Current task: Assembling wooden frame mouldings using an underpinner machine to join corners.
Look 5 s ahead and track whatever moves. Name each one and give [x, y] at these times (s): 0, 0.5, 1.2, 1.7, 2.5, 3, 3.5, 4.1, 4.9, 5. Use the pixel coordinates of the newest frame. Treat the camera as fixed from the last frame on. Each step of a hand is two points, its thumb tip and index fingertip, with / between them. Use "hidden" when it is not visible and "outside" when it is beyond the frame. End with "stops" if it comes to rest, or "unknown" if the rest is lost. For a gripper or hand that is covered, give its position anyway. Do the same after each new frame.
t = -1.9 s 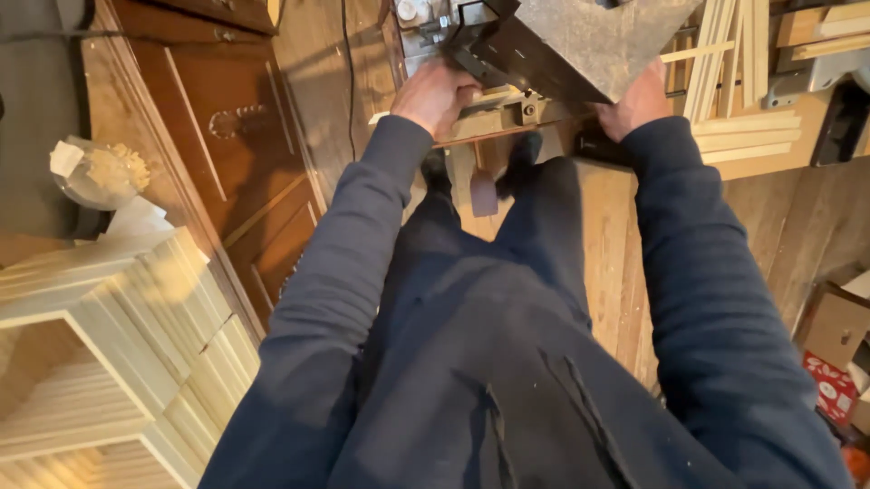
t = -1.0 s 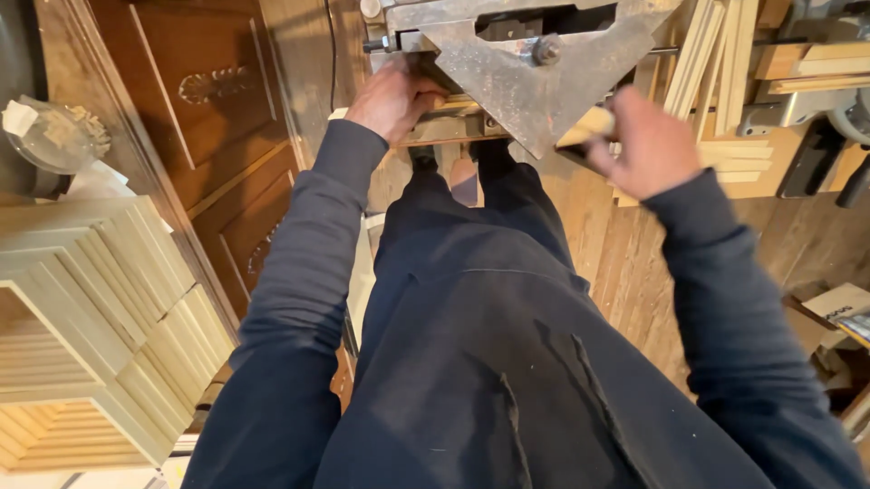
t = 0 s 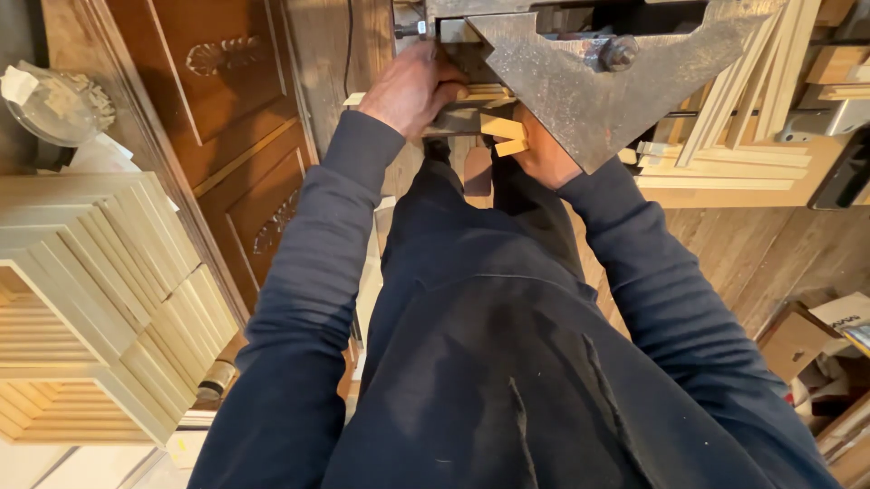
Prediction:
bunch of short pale wooden strips: [442, 95] [440, 95] [440, 96] [432, 102] [423, 108] [419, 107] [416, 107] [415, 102] [435, 94] [438, 102]
long pale wooden moulding strip: [523, 133] [542, 146] [526, 131] [515, 149] [514, 159] [497, 156] [492, 158] [488, 152] [529, 154] [525, 162]
small pale wooden piece: [513, 147] [513, 156] [515, 143] [460, 158] [477, 157] [470, 159] [466, 161] [463, 156] [469, 157] [464, 165]
left hand: [458, 89]/[459, 78] [459, 89]/[457, 79] [461, 92]/[453, 78] [458, 91]/[451, 78] [361, 125]/[349, 101] [368, 117]/[359, 106] [364, 117]/[356, 106] [362, 113]/[353, 100] [320, 80]/[330, 66] [407, 75]/[415, 63]
right hand: [520, 146]/[522, 110] [519, 148]/[529, 133] [506, 138]/[512, 106] [476, 152]/[479, 133] [476, 166]/[482, 141] [470, 166]/[472, 140] [462, 163]/[467, 144] [463, 161]/[466, 140] [485, 164]/[487, 144] [483, 167]/[483, 146]

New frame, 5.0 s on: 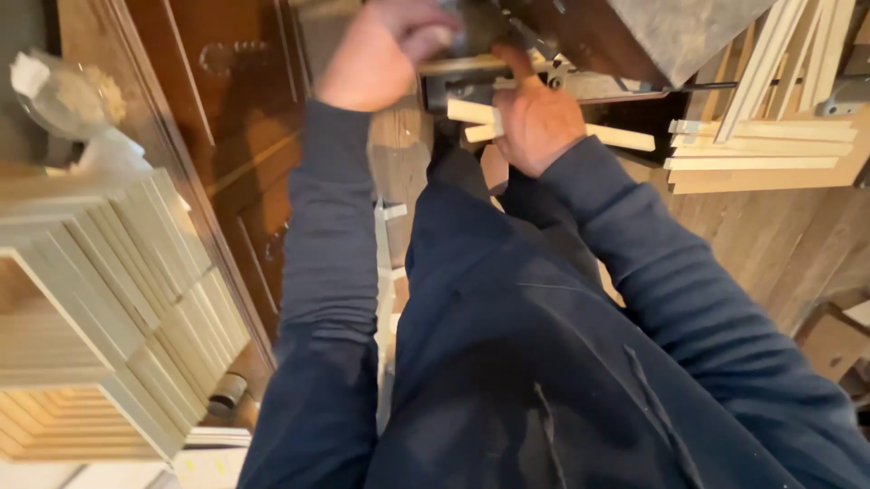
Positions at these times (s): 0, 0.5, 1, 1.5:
bunch of short pale wooden strips: [459, 64] [481, 64] [489, 58] [491, 58]
long pale wooden moulding strip: [551, 126] [547, 130] [603, 171] [557, 116]
small pale wooden piece: [485, 132] [487, 140] [571, 180] [539, 126]
left hand: [431, 22]/[440, 11] [480, 59]/[481, 47] stops
right hand: [506, 133]/[505, 110] [506, 142]/[515, 117] [559, 152]/[581, 161] [542, 125]/[549, 86]

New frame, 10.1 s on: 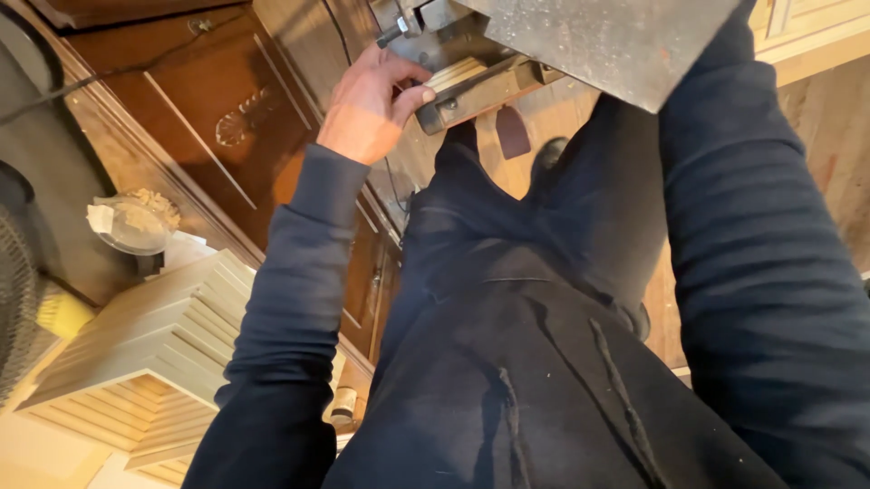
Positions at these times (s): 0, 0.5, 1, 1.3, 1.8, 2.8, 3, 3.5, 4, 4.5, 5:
bunch of short pale wooden strips: [446, 79] [435, 142] [626, 184] [636, 206] [647, 198] [653, 187] [653, 169] [661, 164] [688, 172] [795, 132] [846, 25]
long pale wooden moulding strip: hidden hidden [707, 154] [701, 188] [707, 174] [712, 160] [695, 142] [719, 142] [799, 200] outside outside
small pale wooden piece: hidden hidden hidden hidden hidden hidden hidden hidden [783, 172] outside outside
thin pale wooden strip: hidden hidden [650, 170] [661, 190] [673, 184] hidden hidden hidden [740, 182] [803, 144] outside
left hand: [428, 92]/[422, 77] [427, 133]/[443, 123] [601, 174]/[631, 161] [610, 189]/[632, 176] [644, 205]/[649, 184] [665, 190]/[674, 167] [685, 155]/[701, 143] [684, 170]/[694, 152] [682, 188]/[718, 168] [756, 140]/[835, 112] [816, 66]/[816, 40]

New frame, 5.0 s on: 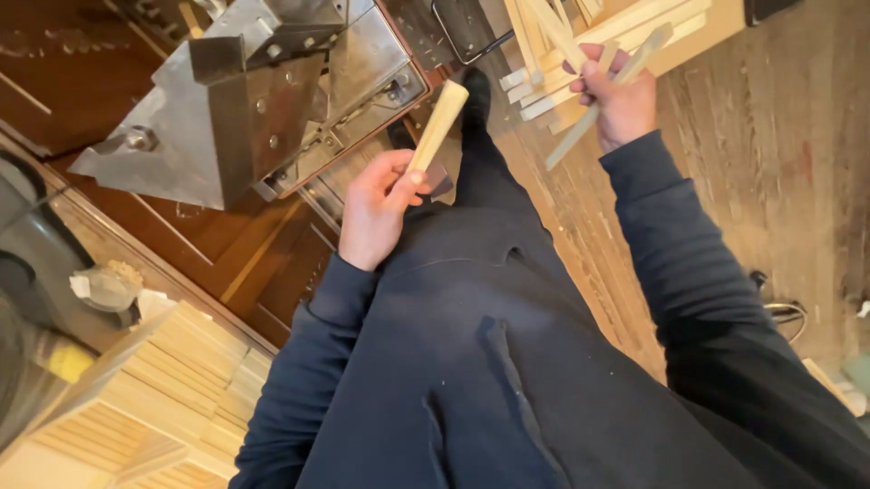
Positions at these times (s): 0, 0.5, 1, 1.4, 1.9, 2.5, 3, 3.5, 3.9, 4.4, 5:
bunch of short pale wooden strips: [430, 141] [441, 122] [433, 113] [432, 114] [427, 113] [428, 116] stops
long pale wooden moulding strip: [609, 96] [620, 71] [637, 54] outside outside [578, 11] outside [662, 24] [660, 20] [648, 52] [663, 40]
small pale wooden piece: [605, 61] [623, 32] [636, 25] hidden hidden hidden hidden hidden hidden hidden hidden
thin pale wooden strip: [557, 33] [587, 0] outside outside outside hidden hidden hidden hidden hidden hidden
left hand: [412, 173]/[416, 154] [436, 155]/[438, 144] [428, 150]/[432, 136] [429, 150]/[431, 136] [426, 149]/[427, 136] [425, 151]/[426, 139] [422, 153]/[424, 145] stops
right hand: [590, 68]/[586, 50] [605, 34]/[602, 20] [623, 27]/[619, 19] outside outside [534, 1]/outside outside [604, 30]/[595, 23] [608, 30]/[592, 18] [599, 73]/[588, 64] [602, 50]/[588, 24]

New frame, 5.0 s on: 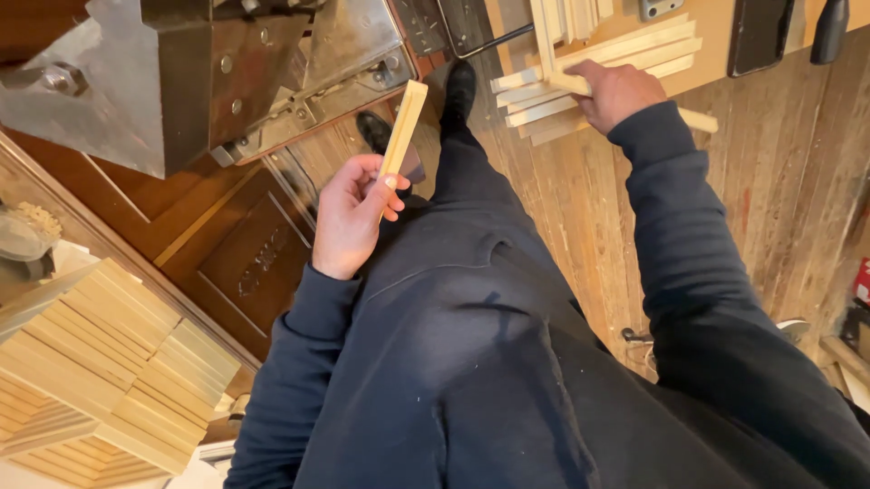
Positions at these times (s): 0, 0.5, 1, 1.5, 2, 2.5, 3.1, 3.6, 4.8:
bunch of short pale wooden strips: [398, 143] [389, 148] [316, 191] [223, 220] [287, 295] [276, 297] [393, 184] [396, 166] [392, 159]
long pale wooden moulding strip: [633, 102] [528, 123] [437, 179] [342, 193] [364, 192] [401, 173] [363, 124] [389, 120] [383, 111]
small pale wooden piece: hidden hidden hidden [453, 199] [405, 201] [430, 184] [406, 109] [412, 79] [399, 67]
left hand: [391, 178]/[394, 167] [398, 188]/[392, 178] [336, 230]/[328, 214] [250, 240]/[237, 230] [279, 275]/[276, 273] [282, 273]/[271, 265] [365, 186]/[347, 143] [372, 165]/[350, 134] [376, 151]/[355, 120]
right hand: [578, 97]/[570, 68] [580, 65]/[564, 76] [553, 108]/[532, 121] [468, 178]/[441, 166] [401, 186]/[398, 144] [411, 167]/[398, 158] [410, 100]/[385, 103] [402, 100]/[411, 87] [391, 94]/[419, 81]

